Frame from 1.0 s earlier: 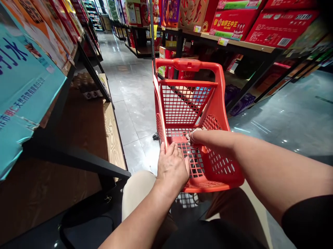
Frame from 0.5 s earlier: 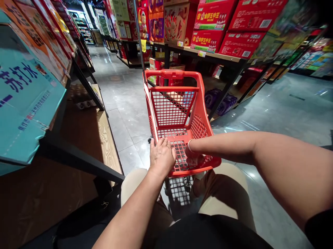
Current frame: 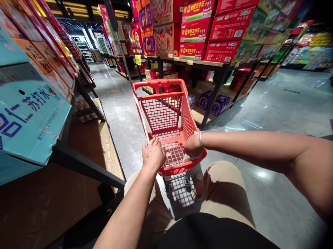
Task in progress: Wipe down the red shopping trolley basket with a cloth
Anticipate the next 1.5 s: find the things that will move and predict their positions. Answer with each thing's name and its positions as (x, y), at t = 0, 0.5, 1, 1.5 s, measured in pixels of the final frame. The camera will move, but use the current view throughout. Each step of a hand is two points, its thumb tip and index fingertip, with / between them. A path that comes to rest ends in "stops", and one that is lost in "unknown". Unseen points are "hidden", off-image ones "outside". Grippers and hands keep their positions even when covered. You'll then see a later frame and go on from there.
off-white cleaning cloth: hidden (192, 143) (197, 159) (198, 151)
left hand: (163, 147)/(163, 143) (169, 149)/(168, 146) (187, 160)/(190, 151) (189, 160)/(189, 154)

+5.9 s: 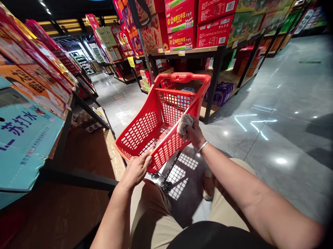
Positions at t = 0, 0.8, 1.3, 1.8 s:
off-white cleaning cloth: (184, 124) (183, 111) (149, 148) hidden
left hand: (151, 155)/(153, 159) (148, 160)/(150, 157) (149, 165)/(148, 158) (144, 161)/(148, 157)
right hand: (184, 128)/(186, 119) (181, 123)/(176, 120) (146, 164)/(137, 157) unknown

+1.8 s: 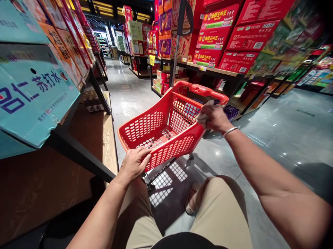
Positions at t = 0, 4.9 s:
left hand: (150, 154)/(152, 152) (176, 148)/(175, 139)

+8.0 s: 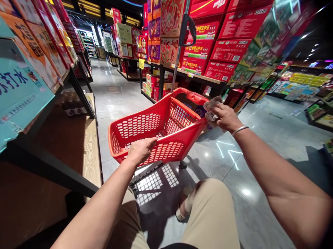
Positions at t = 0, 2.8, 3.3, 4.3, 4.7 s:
red shopping trolley: (163, 131) (160, 136) (167, 136) (173, 133) (170, 130)
off-white cleaning cloth: (212, 110) (178, 135) (192, 130) hidden hidden
left hand: (153, 144)/(157, 140) (161, 148)/(163, 150) (167, 148)/(169, 142) (183, 141)/(180, 137) (179, 138)/(176, 137)
right hand: (212, 118)/(206, 111) (183, 121)/(185, 118) (199, 134)/(193, 133) unknown

